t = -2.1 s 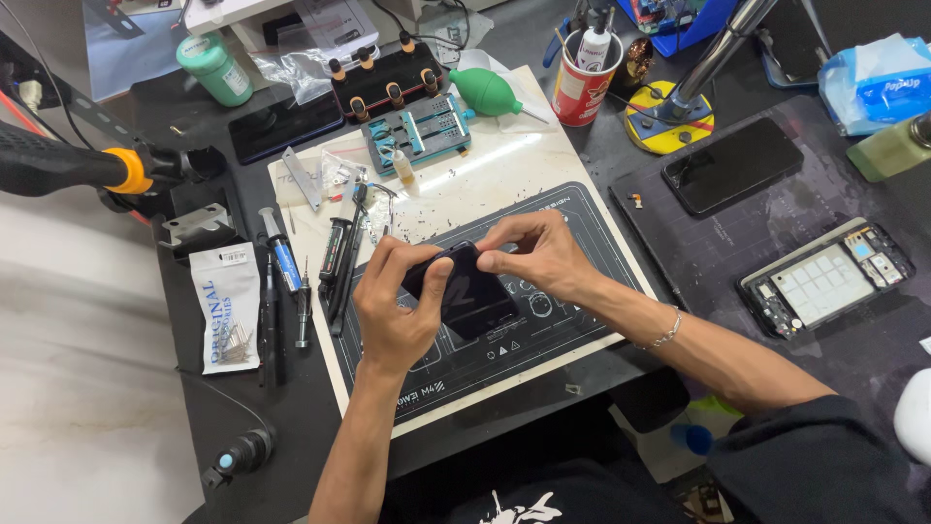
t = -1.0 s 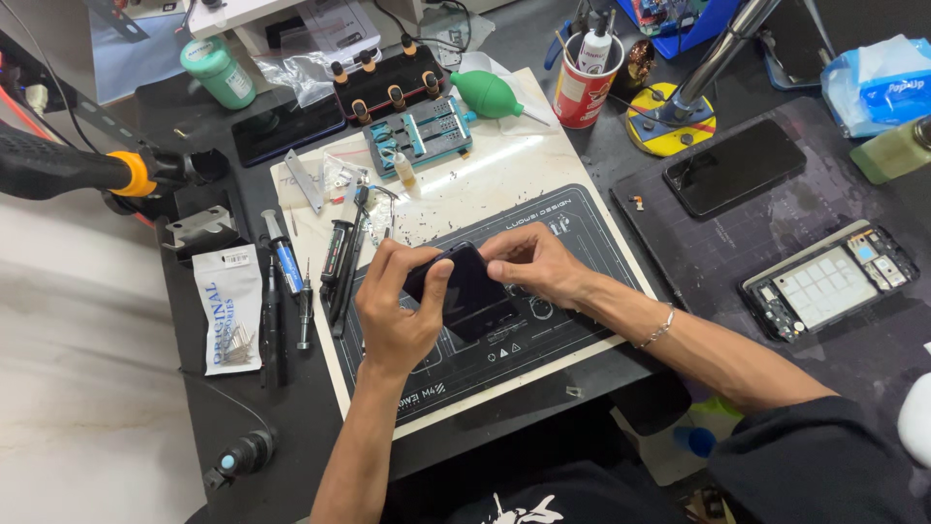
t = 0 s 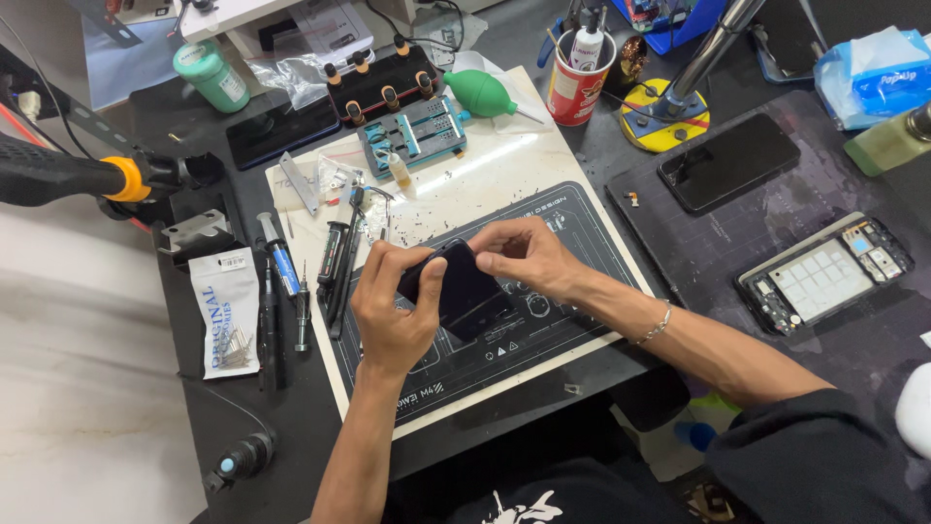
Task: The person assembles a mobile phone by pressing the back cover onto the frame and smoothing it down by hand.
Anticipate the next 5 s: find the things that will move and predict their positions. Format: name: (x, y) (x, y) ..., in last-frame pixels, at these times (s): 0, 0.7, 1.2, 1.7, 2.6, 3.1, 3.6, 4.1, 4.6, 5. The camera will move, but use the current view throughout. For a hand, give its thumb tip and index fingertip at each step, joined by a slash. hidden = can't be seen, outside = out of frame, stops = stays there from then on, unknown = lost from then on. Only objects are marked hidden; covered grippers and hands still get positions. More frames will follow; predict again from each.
right hand: (478, 263)/(470, 260) (479, 259)/(478, 260) (475, 254)/(483, 262) stops

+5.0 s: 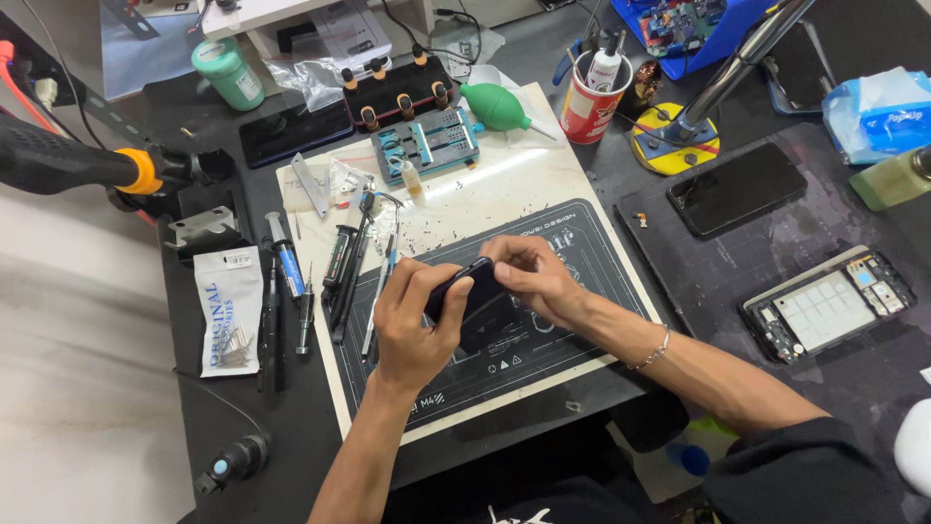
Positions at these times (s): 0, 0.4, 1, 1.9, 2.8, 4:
right hand: (499, 270)/(496, 279) (502, 218)/(500, 254) (498, 284)/(493, 274) (491, 267)/(502, 279) (500, 285)/(492, 277) (494, 271)/(506, 281)

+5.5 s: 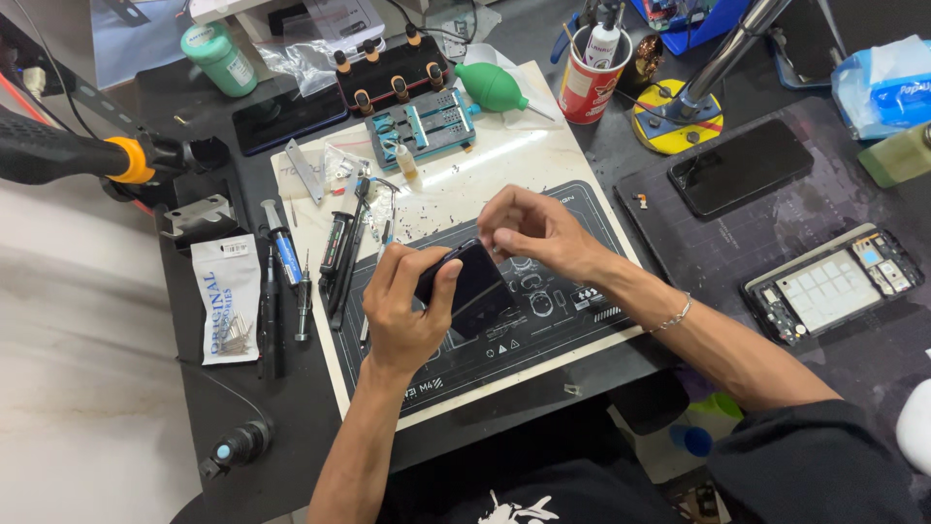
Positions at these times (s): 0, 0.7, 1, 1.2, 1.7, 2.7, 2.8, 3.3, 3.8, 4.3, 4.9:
left hand: (459, 259)/(443, 254) (453, 257)/(438, 252) (455, 259)/(441, 256) (459, 262)/(445, 255) (465, 271)/(452, 263) (472, 274)/(456, 264) (473, 275)/(458, 264) (451, 289)/(452, 274) (453, 291)/(453, 279) (460, 289)/(454, 285) (446, 299)/(451, 282)
right hand: (502, 240)/(494, 234) (506, 289)/(492, 273) (492, 288)/(471, 243) (479, 282)/(465, 239) (482, 271)/(473, 254) (483, 269)/(478, 255) (483, 269)/(476, 256) (487, 280)/(474, 261) stops

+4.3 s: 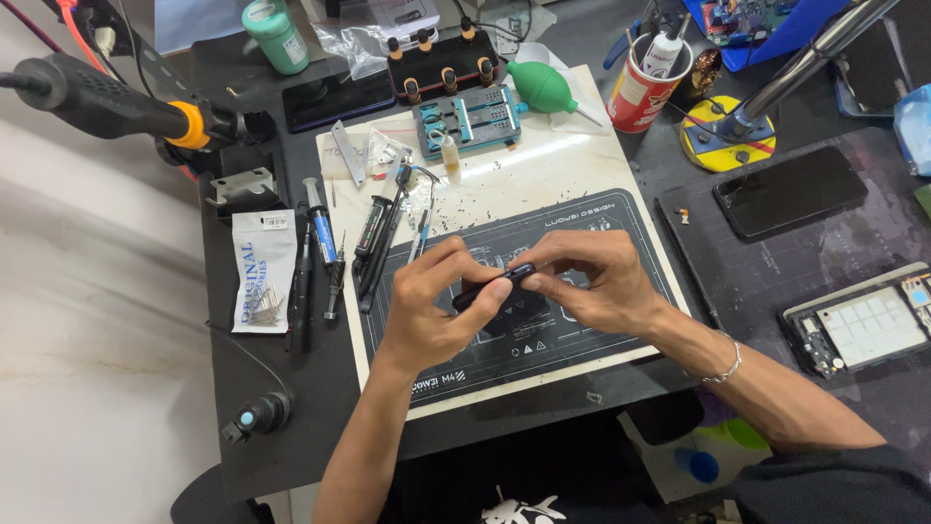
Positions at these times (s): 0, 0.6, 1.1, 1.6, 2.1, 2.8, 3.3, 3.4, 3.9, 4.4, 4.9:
left hand: (503, 283)/(497, 279) (488, 291)/(494, 275) (481, 287)/(497, 267) (504, 276)/(493, 265) (496, 276)/(492, 265) (503, 276)/(481, 281) (472, 290)/(486, 269) (478, 286)/(484, 269) (480, 283)/(489, 259) (493, 279)/(489, 262) (499, 277)/(483, 270)

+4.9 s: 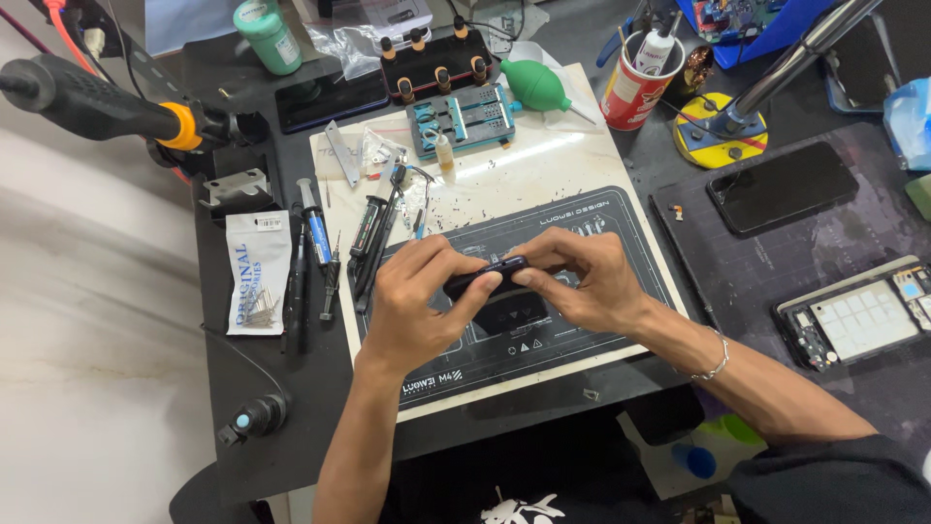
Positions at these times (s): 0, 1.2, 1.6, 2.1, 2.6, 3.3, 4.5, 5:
left hand: (495, 277)/(479, 269) (469, 286)/(480, 266) (496, 277)/(478, 273) (476, 282)/(482, 263) (491, 280)/(480, 267) (479, 284)/(477, 267) (506, 268)/(470, 270) (497, 267)/(473, 262)

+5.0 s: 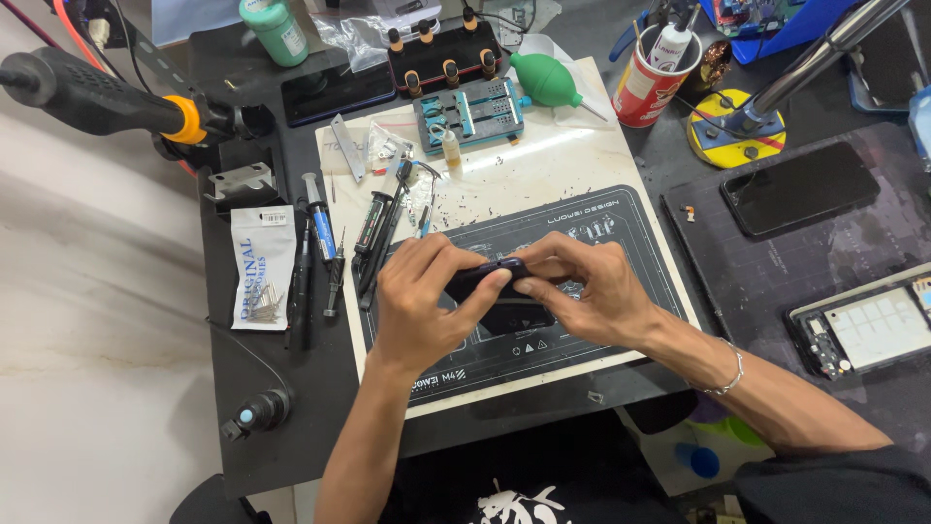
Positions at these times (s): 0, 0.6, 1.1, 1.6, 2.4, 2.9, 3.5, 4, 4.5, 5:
left hand: (503, 272)/(478, 266) (508, 270)/(476, 269) (503, 267)/(489, 265) (463, 260)/(462, 245) (447, 287)/(474, 254) (471, 269)/(475, 257) (483, 263)/(474, 263) (489, 269)/(470, 270) (485, 274)/(470, 269) (483, 277)/(464, 274)

